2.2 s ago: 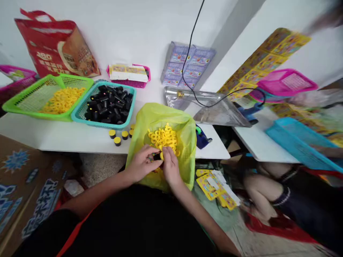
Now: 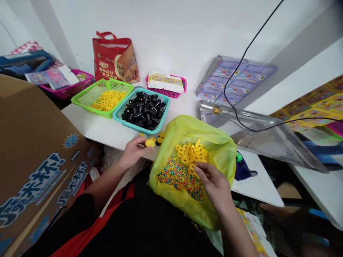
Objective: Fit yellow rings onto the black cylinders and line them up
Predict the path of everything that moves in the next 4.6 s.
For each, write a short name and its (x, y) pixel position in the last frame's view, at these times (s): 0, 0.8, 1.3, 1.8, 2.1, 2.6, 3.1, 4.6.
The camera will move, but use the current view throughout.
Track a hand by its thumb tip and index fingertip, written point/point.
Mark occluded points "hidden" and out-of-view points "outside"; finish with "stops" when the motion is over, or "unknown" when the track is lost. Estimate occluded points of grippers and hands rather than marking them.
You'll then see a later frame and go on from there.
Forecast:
black cylinder with yellow cap: (150, 144) (137, 140) stops
black cylinder: hidden hidden (131, 112) (182, 171) (170, 169) (183, 171) (180, 165) (180, 170)
yellow ring cap: hidden hidden hidden hidden hidden hidden (193, 169) (187, 171)
left hand: (154, 149)/(149, 144) (131, 119)/(131, 116) (136, 115)/(132, 114) (177, 162)/(173, 158) (171, 155)/(167, 156) (182, 176)/(187, 167) (187, 170)/(181, 166) (191, 178)/(182, 170)
right hand: (195, 168)/(195, 165) (182, 174)/(181, 173) (193, 165)/(192, 165) (182, 175)/(180, 170) (172, 173)/(170, 170) (180, 178)/(183, 171) (200, 175)/(197, 173) (187, 167)/(184, 171)

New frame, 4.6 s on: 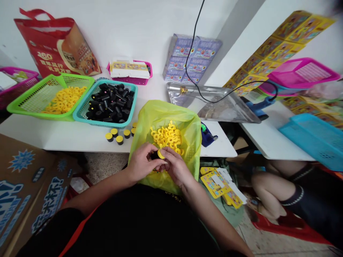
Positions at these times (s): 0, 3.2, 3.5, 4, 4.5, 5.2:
black cylinder: (155, 155) hidden (164, 157) (148, 159) (152, 163) (154, 165)
yellow ring cap: (161, 154) (180, 162) (168, 154) (150, 154) (155, 154) (155, 156)
left hand: (165, 159)/(157, 154) (170, 148)/(164, 153) (168, 145)/(163, 153) (155, 158)/(152, 152) (156, 147)/(156, 161) (158, 156)/(154, 154)
right hand: (160, 150)/(159, 154) (155, 152)/(156, 152) (164, 156)/(164, 151) (159, 156)/(155, 151) (150, 165)/(153, 150) (150, 167)/(154, 154)

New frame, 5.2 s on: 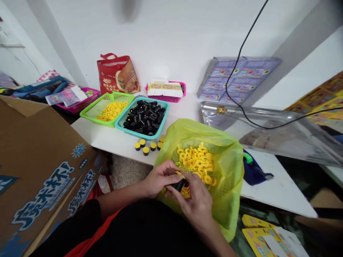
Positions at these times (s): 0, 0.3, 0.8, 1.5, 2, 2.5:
black cylinder: (178, 184) (175, 182) (128, 142) stops
yellow ring cap: (181, 175) (177, 172) (129, 139) stops
black cylinder: hidden hidden hidden hidden (179, 168) (174, 177)
left hand: (184, 176)/(180, 173) (180, 172)/(173, 170) (131, 140)/(127, 141) (130, 122)/(131, 120) (176, 165)/(170, 164) (174, 159)/(169, 162)
right hand: (173, 185)/(180, 173) (172, 187)/(178, 171) (172, 181)/(172, 175) (177, 178)/(177, 175) (181, 173)/(181, 162) (177, 180)/(175, 178)

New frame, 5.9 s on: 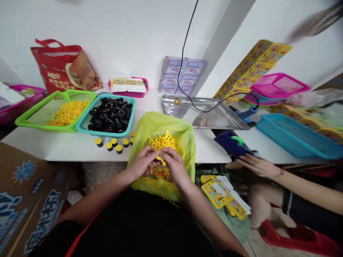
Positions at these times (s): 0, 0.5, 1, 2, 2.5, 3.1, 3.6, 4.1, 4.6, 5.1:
black cylinder: (159, 158) (161, 160) (155, 153) (162, 165) (98, 150) (103, 147) stops
yellow ring cap: (160, 157) (165, 158) (159, 150) (162, 165) (98, 146) (102, 144) stops
black cylinder: hidden hidden hidden hidden hidden hidden (123, 126) (160, 164) (151, 167) (160, 161)
left hand: (160, 151)/(156, 157) (161, 154)/(155, 160) (157, 148)/(151, 151) (165, 159)/(159, 164) (98, 144)/(96, 148) (110, 131)/(109, 130) (129, 129)/(124, 128) (152, 167)/(157, 166) (150, 156)/(148, 159) (162, 166)/(163, 159)
right hand: (160, 152)/(161, 155) (163, 154)/(165, 157) (165, 150)/(160, 151) (161, 162)/(163, 159) (167, 158)/(169, 157) (170, 160)/(170, 160) (163, 156)/(166, 154) (160, 169)/(158, 164) (155, 171)/(150, 170) (161, 165)/(161, 161)

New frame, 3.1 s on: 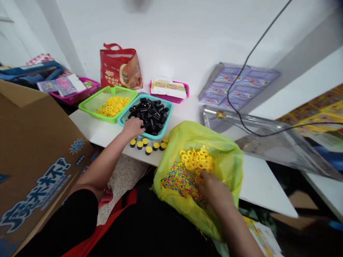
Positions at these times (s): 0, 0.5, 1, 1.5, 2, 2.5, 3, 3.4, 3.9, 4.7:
black cylinder: hidden (159, 128) (191, 180) (176, 179) (194, 178) (187, 168) (188, 171) (190, 172) (192, 176) (184, 176)
left hand: (142, 129)/(141, 127) (164, 133)/(159, 130) (180, 179)/(187, 181) (183, 168)/(179, 170) (196, 185)/(199, 177) (193, 176)/(189, 171) (196, 178)/(188, 172) (198, 181)/(190, 174) (200, 186)/(194, 181) (191, 181)/(187, 182)
right hand: (200, 179)/(199, 179) (196, 172)/(198, 170) (189, 186)/(188, 179) (180, 184)/(175, 181) (194, 182)/(194, 177) (200, 183)/(198, 179) (199, 179)/(198, 177) (200, 172)/(198, 173) (199, 173)/(192, 167) (191, 173)/(184, 172)

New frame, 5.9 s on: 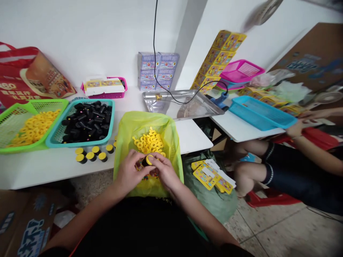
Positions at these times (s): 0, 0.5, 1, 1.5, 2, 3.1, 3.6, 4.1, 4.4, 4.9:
black cylinder: (146, 162) (146, 164) (146, 161) (146, 161) (146, 162) (143, 163) (143, 159) (144, 164) (143, 165) (138, 165)
yellow ring cap: (150, 159) (148, 160) (148, 157) (148, 158) (150, 159) (143, 160) (142, 155) (143, 160) (144, 162) (142, 163)
left hand: (151, 164)/(147, 161) (148, 156)/(144, 163) (146, 151)/(144, 161) (145, 151)/(144, 161) (155, 165)/(149, 164) unknown
right hand: (149, 156)/(147, 160) (147, 155)/(147, 159) (148, 152)/(149, 158) (147, 151)/(147, 158) (150, 153)/(155, 159) (141, 151)/(143, 156) (141, 149)/(141, 152) (147, 158)/(142, 154) (144, 157)/(147, 157) (142, 161)/(146, 159)

